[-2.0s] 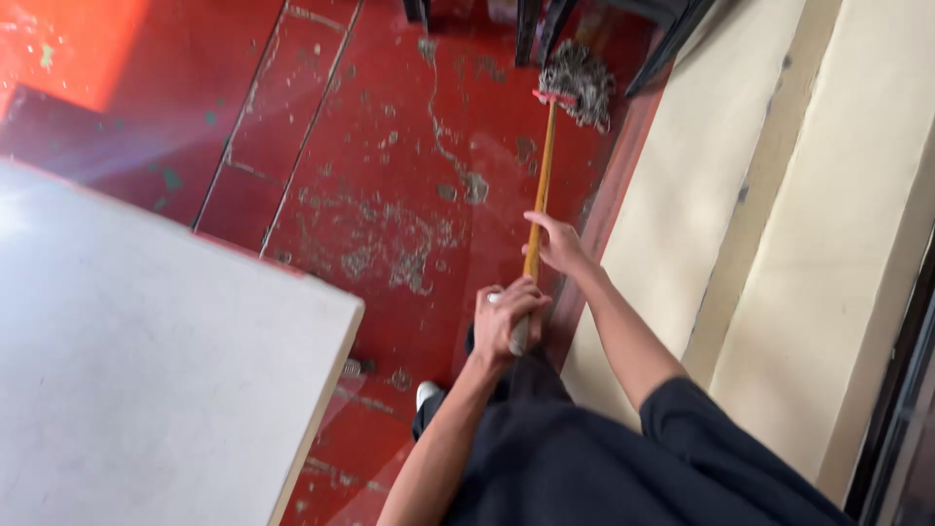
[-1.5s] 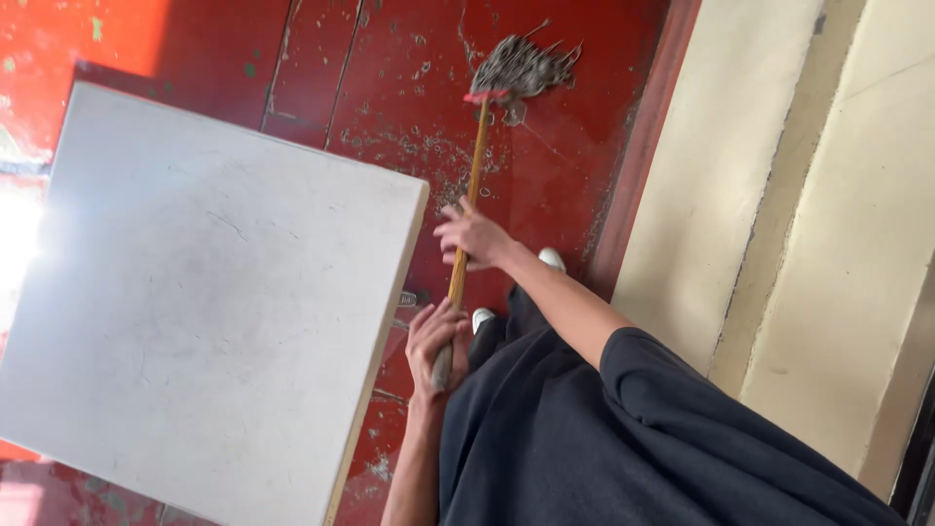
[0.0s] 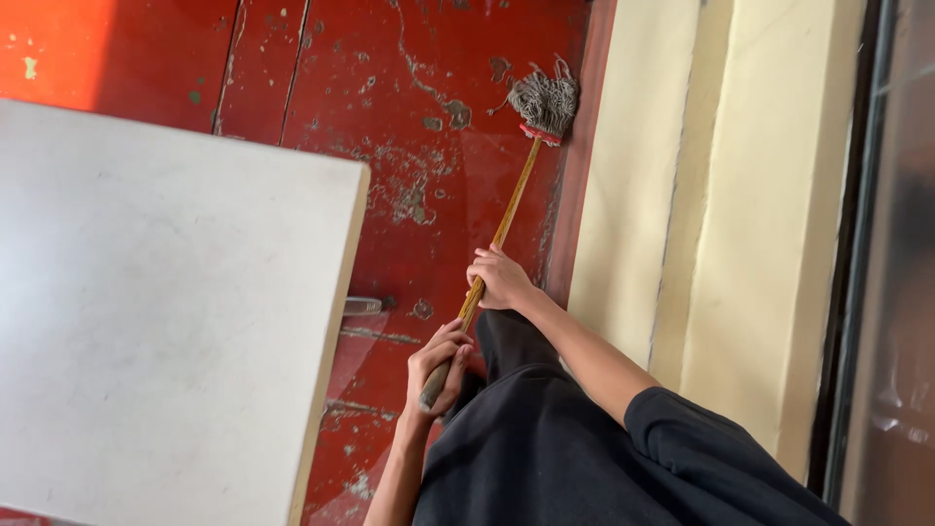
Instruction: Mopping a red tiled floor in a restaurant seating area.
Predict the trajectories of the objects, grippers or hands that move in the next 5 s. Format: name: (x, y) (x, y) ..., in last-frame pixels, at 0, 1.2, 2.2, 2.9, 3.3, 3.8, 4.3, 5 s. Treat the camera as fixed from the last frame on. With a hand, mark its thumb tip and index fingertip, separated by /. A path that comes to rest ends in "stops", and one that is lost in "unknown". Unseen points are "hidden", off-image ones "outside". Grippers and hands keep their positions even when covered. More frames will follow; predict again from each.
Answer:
string mop with wooden handle: (508, 222) (536, 237) (429, 378) (435, 368) (414, 509) (437, 470) (500, 284) (395, 479)
left hand: (465, 346)/(468, 355) (543, 361)/(540, 354) (433, 524)/(433, 525) (403, 506)/(405, 507) outside outside (483, 398)/(479, 402) outside
right hand: (471, 291)/(481, 285) (528, 295)/(524, 275) (418, 475)/(428, 469) (418, 390)/(432, 396) (376, 510)/(394, 522) (404, 518)/(421, 525) (496, 331)/(488, 314) (376, 488)/(405, 484)

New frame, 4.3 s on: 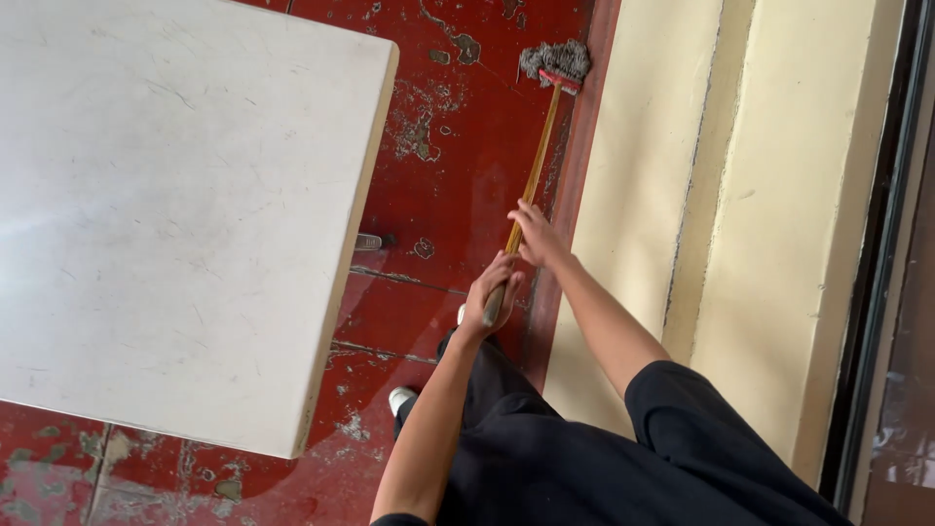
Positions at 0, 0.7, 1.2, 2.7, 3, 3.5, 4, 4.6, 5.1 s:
string mop with wooden handle: (535, 175) (426, 363) (368, 479) outside outside outside outside outside outside
left hand: (522, 278)/(516, 284) outside outside outside outside outside outside outside outside
right hand: (519, 240)/(513, 221) (398, 388)/(427, 385) outside outside outside outside outside outside outside

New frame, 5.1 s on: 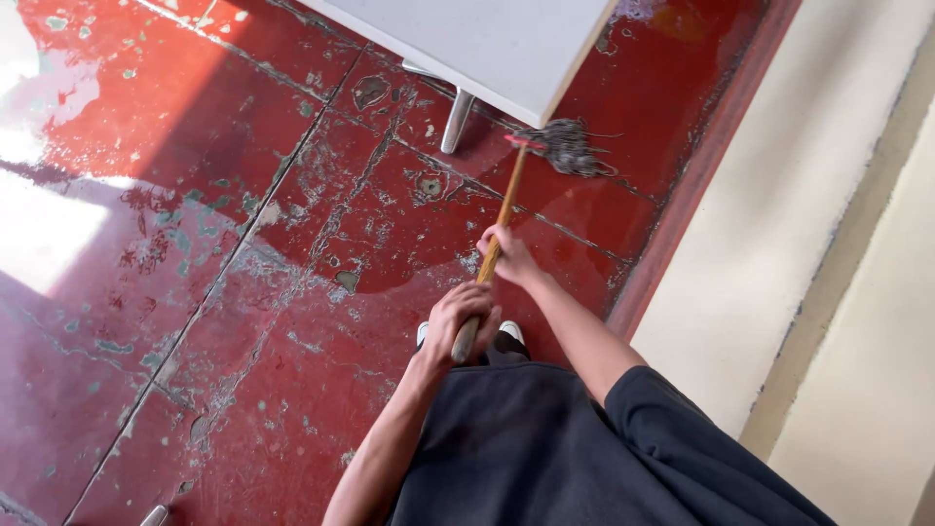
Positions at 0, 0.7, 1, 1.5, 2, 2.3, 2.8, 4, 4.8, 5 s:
string mop with wooden handle: (504, 218) (472, 242) (493, 212) (462, 256) (481, 200) (482, 229) (490, 222) (311, 264) (472, 282) (542, 279)
left hand: (498, 313)/(494, 313) (458, 363)/(445, 374) (491, 324)/(486, 318) (490, 365)/(482, 370) (512, 283)/(504, 287) (516, 339)/(504, 340) (524, 326)/(519, 323) (295, 363)/(280, 379) (392, 344)/(368, 348) (488, 337)/(470, 344)
right hand: (480, 243)/(486, 238) (451, 303)/(460, 304) (475, 278)/(471, 260) (455, 342)/(470, 337) (477, 261)/(481, 253) (483, 291)/(492, 293) (485, 286)/(494, 284) (315, 301)/(325, 302) (418, 306)/(435, 310) (496, 301)/(508, 305)

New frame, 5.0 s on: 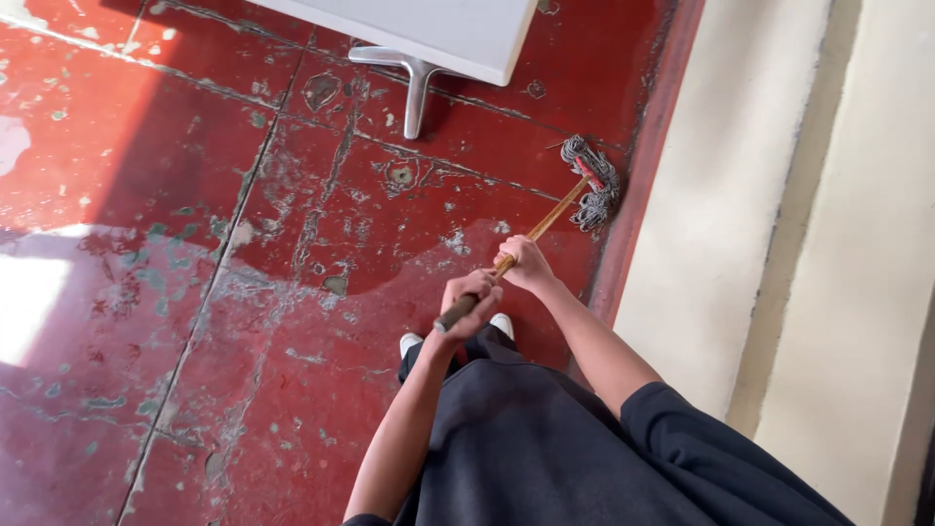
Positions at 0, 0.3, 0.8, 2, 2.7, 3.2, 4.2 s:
string mop with wooden handle: (541, 228) (550, 237) (459, 284) (507, 266) (463, 322) (498, 369) (415, 358)
left hand: (501, 291)/(485, 301) (509, 316)/(497, 327) (425, 401)/(401, 417) (509, 381)/(478, 392) (359, 414)/(335, 410) (403, 462)/(385, 456) (293, 398)/(277, 391)
right hand: (498, 262)/(510, 264) (502, 275)/(515, 280) (418, 334)/(436, 338) (477, 319)/(491, 304) (414, 345)/(424, 352) (459, 360)/(471, 372) (407, 327)/(413, 341)

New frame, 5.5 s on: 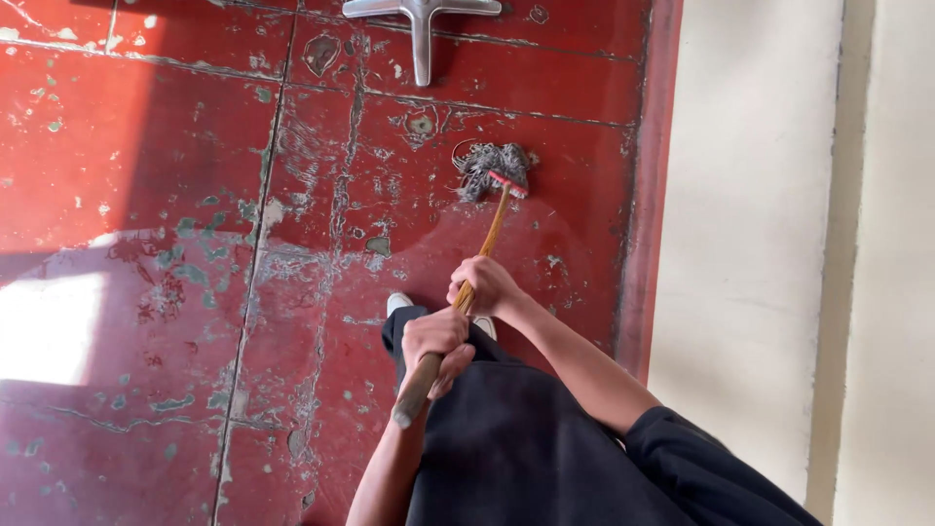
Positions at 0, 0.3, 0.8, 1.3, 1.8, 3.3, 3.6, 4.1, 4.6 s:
string mop with wooden handle: (486, 250) (557, 254) (524, 312) (234, 370) (294, 408) (208, 442) (94, 444) outside outside
left hand: (467, 345)/(451, 355) (518, 323)/(504, 330) (468, 394)/(452, 391) (147, 514)/outside outside outside outside outside outside
right hand: (452, 295)/(461, 296) (506, 273)/(519, 278) (480, 314)/(496, 330) (218, 386)/(243, 387) (288, 411)/(296, 409) (237, 402)/(251, 408) (140, 408)/(160, 412) outside/(5, 342) outside

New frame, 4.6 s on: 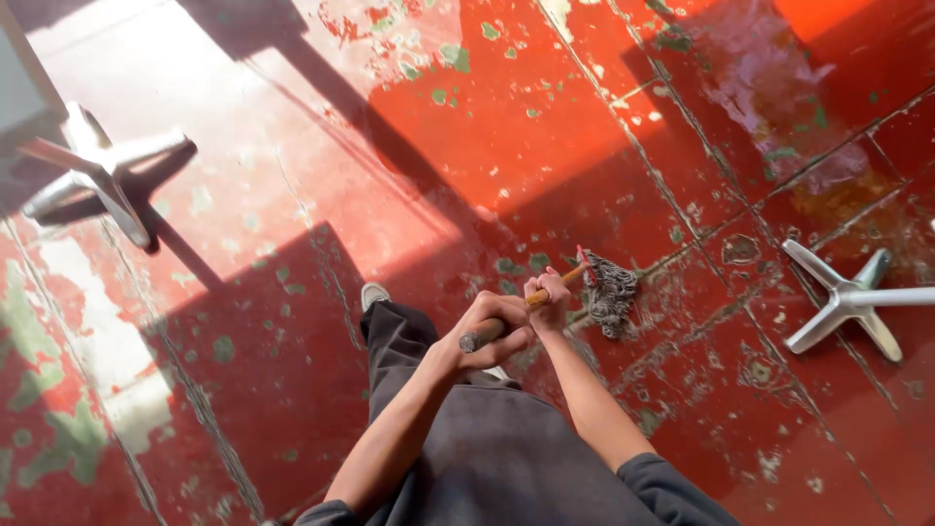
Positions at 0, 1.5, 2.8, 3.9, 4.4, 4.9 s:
string mop with wooden handle: (557, 286) outside outside outside outside outside
left hand: (522, 342)/(512, 339) outside outside outside outside outside
right hand: (534, 275)/(541, 291) outside outside outside outside outside

